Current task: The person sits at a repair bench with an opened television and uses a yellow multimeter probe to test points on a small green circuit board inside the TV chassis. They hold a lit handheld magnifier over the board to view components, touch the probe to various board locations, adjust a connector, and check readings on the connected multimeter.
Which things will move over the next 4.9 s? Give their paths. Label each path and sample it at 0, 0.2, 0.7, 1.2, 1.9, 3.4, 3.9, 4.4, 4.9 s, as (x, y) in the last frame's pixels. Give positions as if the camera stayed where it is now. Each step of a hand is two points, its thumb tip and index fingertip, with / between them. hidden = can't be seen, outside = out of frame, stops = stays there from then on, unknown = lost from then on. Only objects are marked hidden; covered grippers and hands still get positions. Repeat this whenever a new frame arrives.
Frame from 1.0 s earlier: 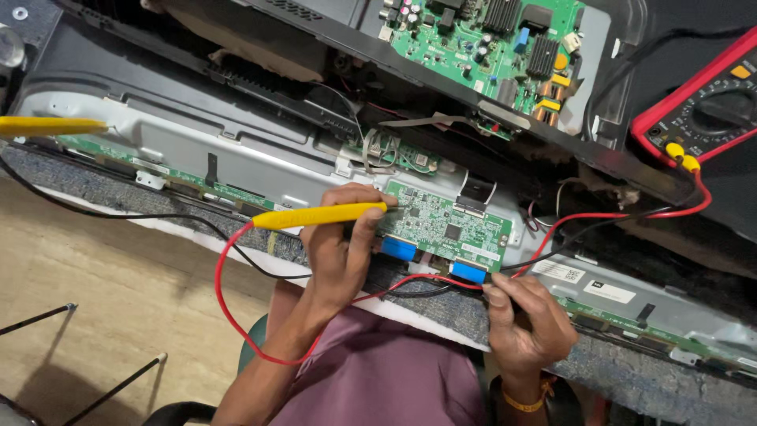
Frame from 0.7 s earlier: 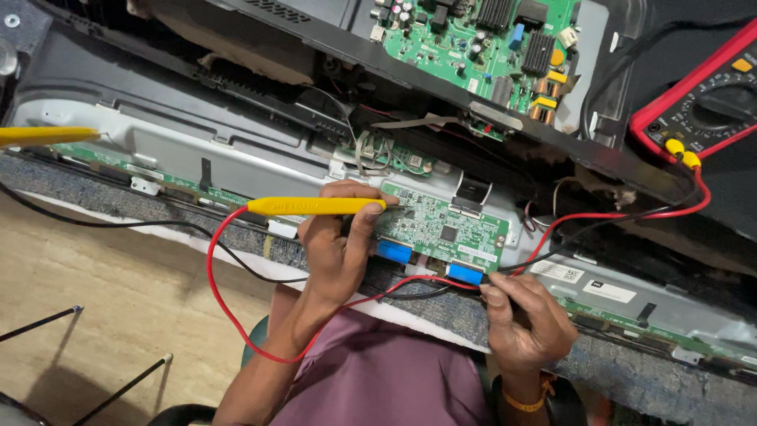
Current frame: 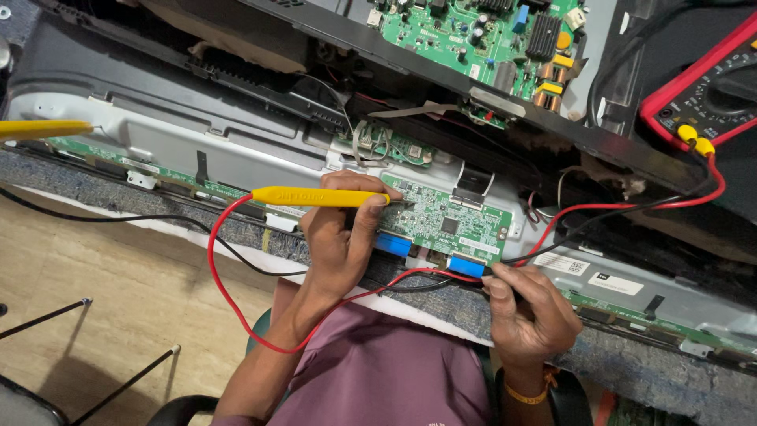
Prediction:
yellow multimeter probe with red lead: (322, 198) (322, 197) (313, 206) (305, 207) (296, 206) (339, 172) (353, 164) (341, 189) (334, 198)
left hand: (382, 195)/(380, 192) (380, 194)/(380, 193) (375, 195)/(374, 196) (342, 207)/(336, 199) (345, 204)/(340, 205) (390, 176)/(391, 169) (403, 171)/(398, 168) (389, 185)/(386, 187) (383, 191)/(382, 192)
right hand: (492, 275)/(500, 265) (490, 276)/(499, 266) (484, 278)/(494, 271) (487, 297)/(497, 285) (515, 303)/(531, 295) unknown

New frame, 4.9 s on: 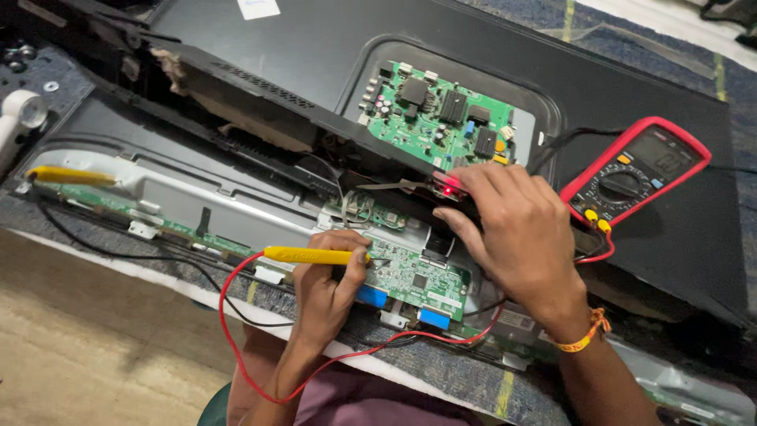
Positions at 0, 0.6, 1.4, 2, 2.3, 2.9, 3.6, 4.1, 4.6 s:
right hand: (439, 216)/(459, 177) (453, 206)/(458, 178) (448, 209)/(457, 178) (439, 210)/(454, 181) stops

